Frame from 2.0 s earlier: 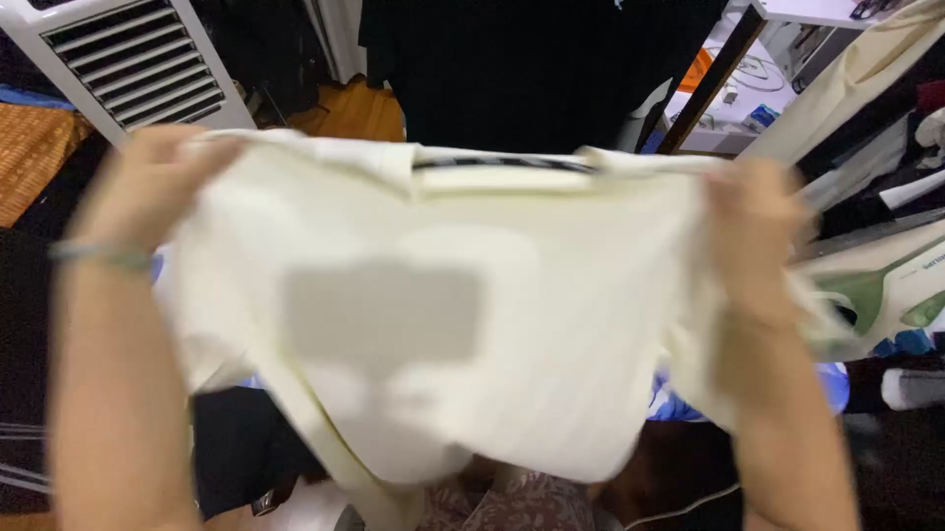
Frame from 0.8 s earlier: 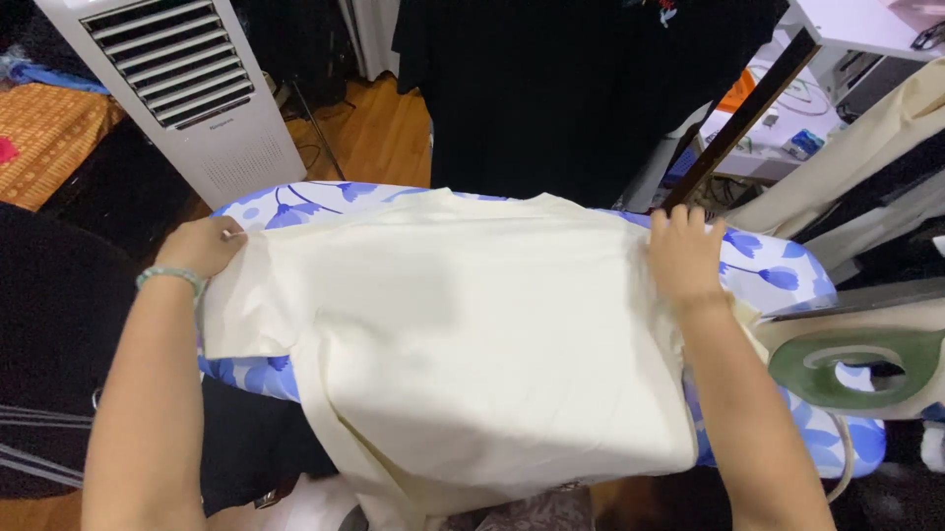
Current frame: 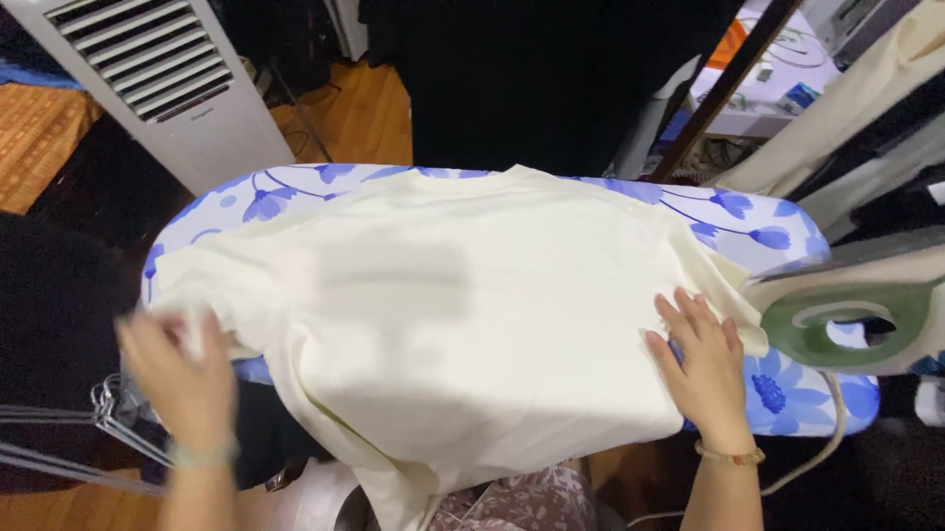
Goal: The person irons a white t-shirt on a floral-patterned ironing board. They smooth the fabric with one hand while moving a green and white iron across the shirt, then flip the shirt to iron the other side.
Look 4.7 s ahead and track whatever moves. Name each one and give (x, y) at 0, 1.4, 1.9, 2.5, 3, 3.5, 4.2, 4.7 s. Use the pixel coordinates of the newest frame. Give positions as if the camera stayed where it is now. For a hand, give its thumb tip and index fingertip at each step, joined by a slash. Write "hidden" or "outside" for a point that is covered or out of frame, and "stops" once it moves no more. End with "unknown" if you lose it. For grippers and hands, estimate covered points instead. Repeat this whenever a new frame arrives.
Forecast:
white t-shirt: (472, 324) (477, 325) (477, 325) (442, 307) (460, 303) (468, 295) (469, 314) (469, 314)
green and white iron: (856, 317) (856, 317) (856, 317) (938, 323) outside (938, 320) outside outside
left hand: (202, 313)/(179, 333) (265, 380)/(229, 392) (547, 374)/(562, 346) (700, 252)/(714, 246) (737, 232)/(738, 223) (705, 290)/(722, 288) (800, 357)/(826, 318) (650, 247)/(659, 197)
right hand: (652, 336)/(656, 302) (790, 384)/(820, 396) (845, 337)/(880, 341) (863, 341)/(912, 356) (872, 348)/(934, 357) (861, 359)/(890, 362) outside (895, 468)/outside

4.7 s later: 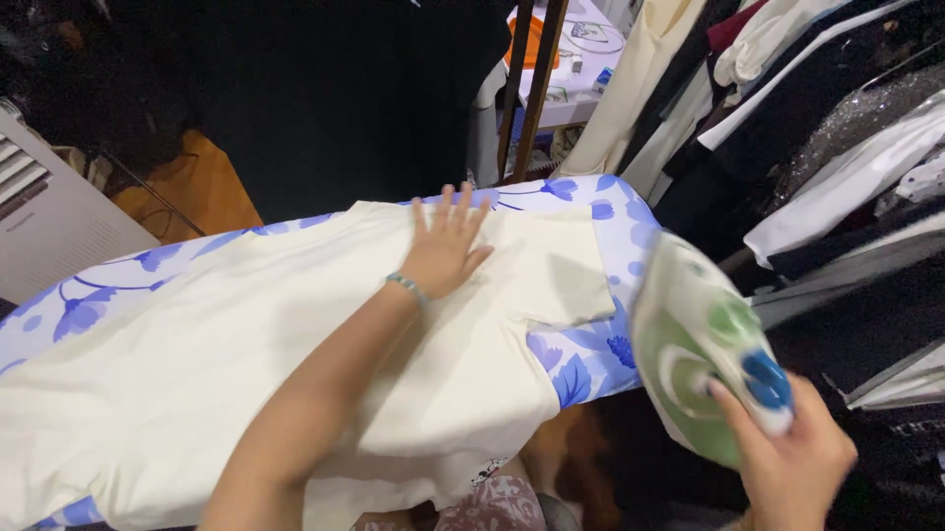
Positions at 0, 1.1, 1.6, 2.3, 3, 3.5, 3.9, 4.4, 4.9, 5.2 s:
green and white iron: (706, 354) (611, 255) (554, 276) (606, 260) (635, 251) (502, 278) (549, 252) (575, 248) (634, 234) (617, 213)
left hand: (494, 245)/(490, 197) (345, 359)/(309, 324) stops
right hand: (718, 385)/(755, 375) (601, 211)/(641, 220) (538, 237)/(596, 234) (595, 214)/(639, 221) (630, 228)/(676, 232) (499, 257)/(537, 244) (540, 224)/(589, 217) (565, 211)/(611, 218) (628, 200)/(680, 195) (631, 199)/(665, 183)

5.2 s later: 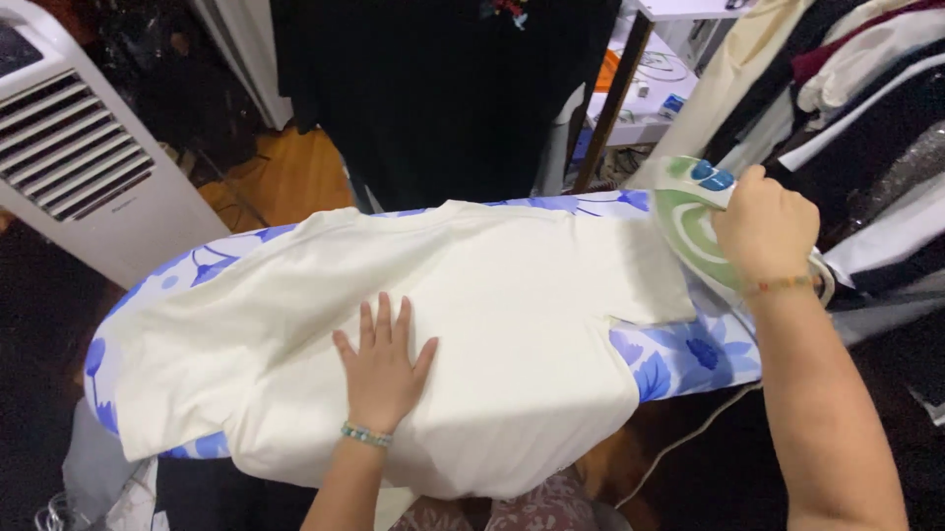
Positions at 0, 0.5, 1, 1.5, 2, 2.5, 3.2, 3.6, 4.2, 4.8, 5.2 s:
green and white iron: (706, 221) (545, 309) (526, 234) (565, 214) (534, 235) (451, 277) (510, 217) (526, 204) (575, 196) (472, 273) (469, 289)
left hand: (435, 342)/(405, 300) (351, 293)/(336, 265) (333, 290)/(317, 266) stops
right hand: (716, 211)/(752, 198) (568, 296)/(555, 255) (552, 199)/(558, 203) (590, 177)/(598, 180) (569, 212)/(569, 198) (476, 242)/(479, 237) (531, 185)/(538, 183) (544, 171)/(549, 171) (603, 166)/(610, 172) (502, 235)/(489, 218) (496, 259)/(488, 246)

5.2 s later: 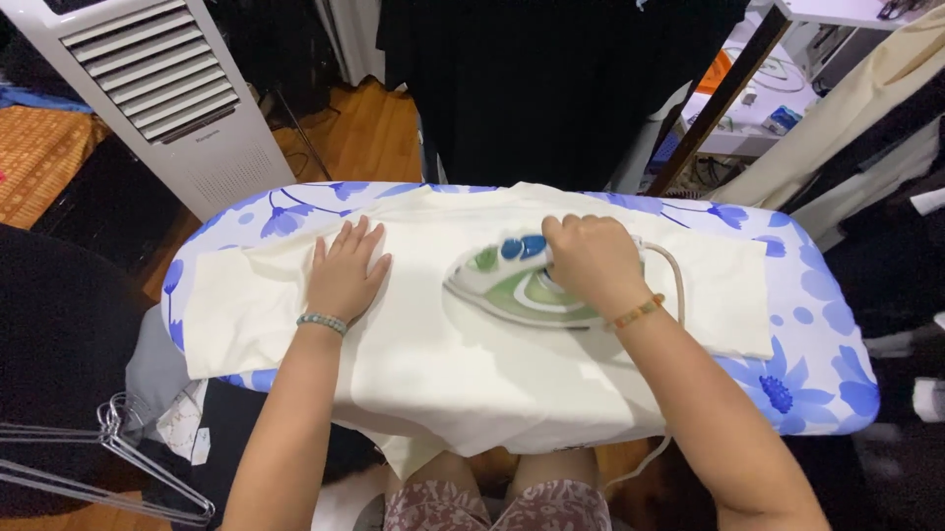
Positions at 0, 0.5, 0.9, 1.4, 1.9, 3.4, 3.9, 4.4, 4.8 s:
green and white iron: (532, 280) (572, 365) (611, 261) (672, 403) (750, 395) (384, 344) (383, 369) (405, 236) (420, 205)
left hand: (389, 255)/(383, 230) (390, 255)/(384, 230) (389, 252)/(383, 228) (385, 255)/(379, 227) (349, 284)/(333, 244) (224, 284)/(199, 286) stops
right hand: (566, 254)/(560, 240) (611, 340)/(598, 313) (655, 228)/(652, 220) (738, 394)/(718, 375) (808, 396)/(825, 380) (401, 294)/(381, 289) (399, 324)/(375, 315) (417, 190)/(417, 192) (438, 161)/(438, 158)

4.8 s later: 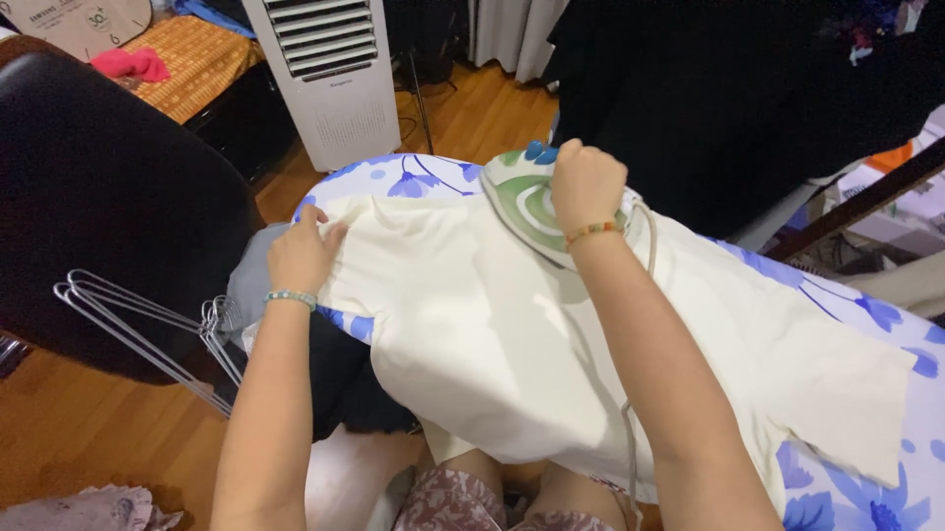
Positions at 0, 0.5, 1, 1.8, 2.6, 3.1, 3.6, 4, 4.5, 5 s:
green and white iron: (540, 204) (645, 218) (735, 250) (776, 292) (454, 261) (438, 204) (410, 242) (420, 232) (450, 195) (381, 251)
left hand: (345, 227)/(322, 226) (343, 226)/(320, 223) (342, 225)/(320, 222) (334, 225)/(320, 224) (343, 194)/(338, 182) (321, 254)/(304, 267) (301, 259)/(300, 268) (299, 263)/(299, 272) (281, 310)/(269, 307) (271, 407)/(278, 399)
right hand: (574, 165)/(575, 163) (695, 182)/(698, 179) (802, 230)/(797, 226) (839, 279)/(845, 273) (484, 223)/(484, 229) (465, 169)/(461, 169) (433, 192)/(426, 194) (435, 180)/(428, 182) (471, 150)/(470, 151) (408, 204)/(396, 212)

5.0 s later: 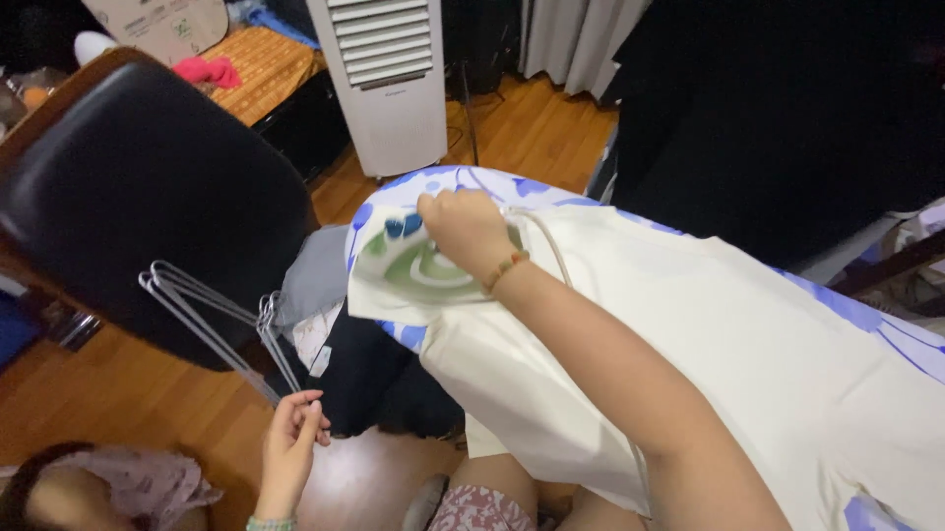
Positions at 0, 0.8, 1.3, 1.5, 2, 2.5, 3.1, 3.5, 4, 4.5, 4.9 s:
green and white iron: (428, 261) (428, 280) (432, 256) (452, 284) (480, 274) (515, 320) (620, 422) (709, 509) outside outside outside
left hand: (315, 404)/(321, 397) (338, 419)/(345, 410) (341, 307)/(370, 316) (357, 302)/(369, 320) (349, 297)/(342, 280) (392, 313)/(394, 290) (462, 300)/(451, 277) (580, 365)/(580, 318) stops
right hand: (457, 216)/(445, 224) (462, 231)/(448, 238) (448, 218)/(441, 216) (476, 239)/(460, 235) (511, 234)/(503, 230) (547, 291)/(540, 279) (685, 402)/(668, 396) (779, 523)/(757, 504) outside outside outside

